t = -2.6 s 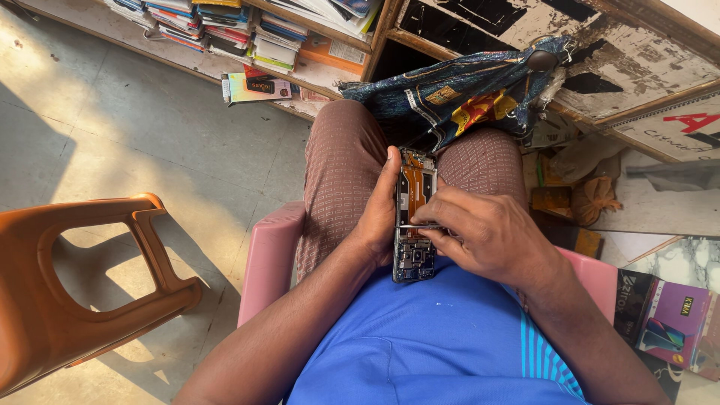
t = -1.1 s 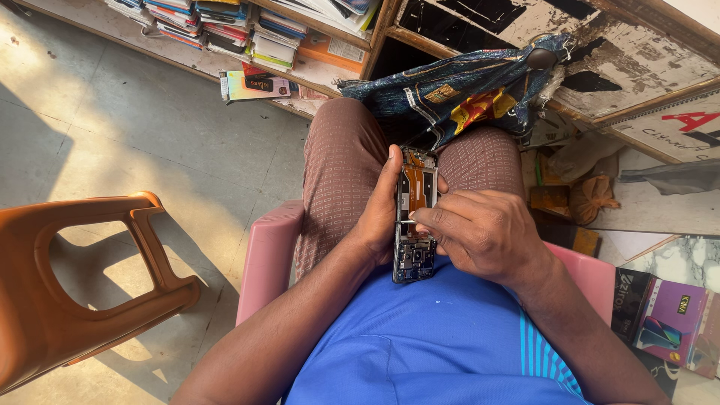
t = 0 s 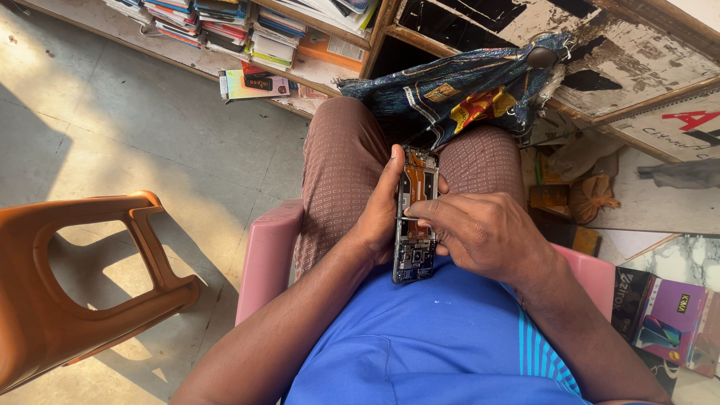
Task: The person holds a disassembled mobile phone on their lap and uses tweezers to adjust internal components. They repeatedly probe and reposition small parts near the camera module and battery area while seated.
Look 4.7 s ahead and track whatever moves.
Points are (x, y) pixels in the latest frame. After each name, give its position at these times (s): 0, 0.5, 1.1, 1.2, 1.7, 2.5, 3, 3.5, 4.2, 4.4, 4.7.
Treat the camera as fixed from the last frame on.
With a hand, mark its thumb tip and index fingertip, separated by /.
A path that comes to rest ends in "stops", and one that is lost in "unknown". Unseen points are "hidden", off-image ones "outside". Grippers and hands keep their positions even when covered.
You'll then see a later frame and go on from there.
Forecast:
thin metal tweezers: (415, 219) (415, 216) (417, 215) (414, 216) (416, 217) (416, 212) (414, 214) (416, 211) stops
right hand: (431, 230)/(416, 206) (431, 222)/(419, 208) (420, 227)/(419, 210) (421, 225)/(420, 210) (430, 224)/(417, 206) (424, 216)/(421, 204) (418, 222)/(418, 207) (419, 221)/(418, 202) (413, 216)/(415, 197) stops

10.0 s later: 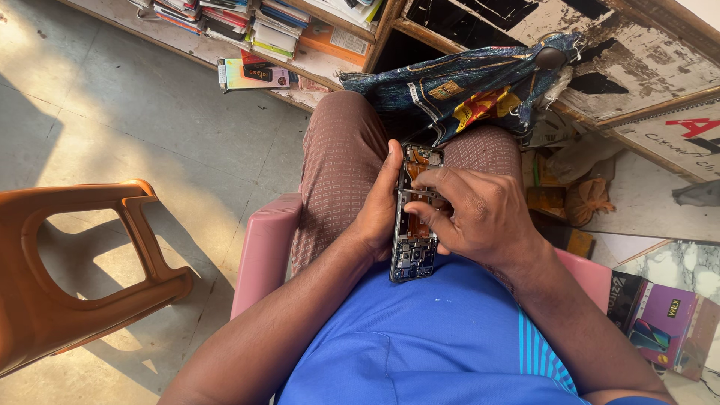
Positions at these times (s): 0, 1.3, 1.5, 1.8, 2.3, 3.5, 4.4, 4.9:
thin metal tweezers: (423, 194) (420, 192) (418, 191) (419, 194) (423, 192) (481, 172) (485, 160) (495, 159)
left hand: (391, 142)/(449, 181) (391, 144)/(454, 186) (390, 145)/(453, 192) (394, 146)/(456, 196) (388, 144)/(448, 181) stops
right hand: (412, 203)/(424, 188) (420, 198)/(425, 185) (419, 197)/(425, 184) (420, 201)/(426, 187) (418, 199)/(426, 186) (476, 173)/(477, 171) (482, 164)/(468, 164) (493, 159)/(481, 164)

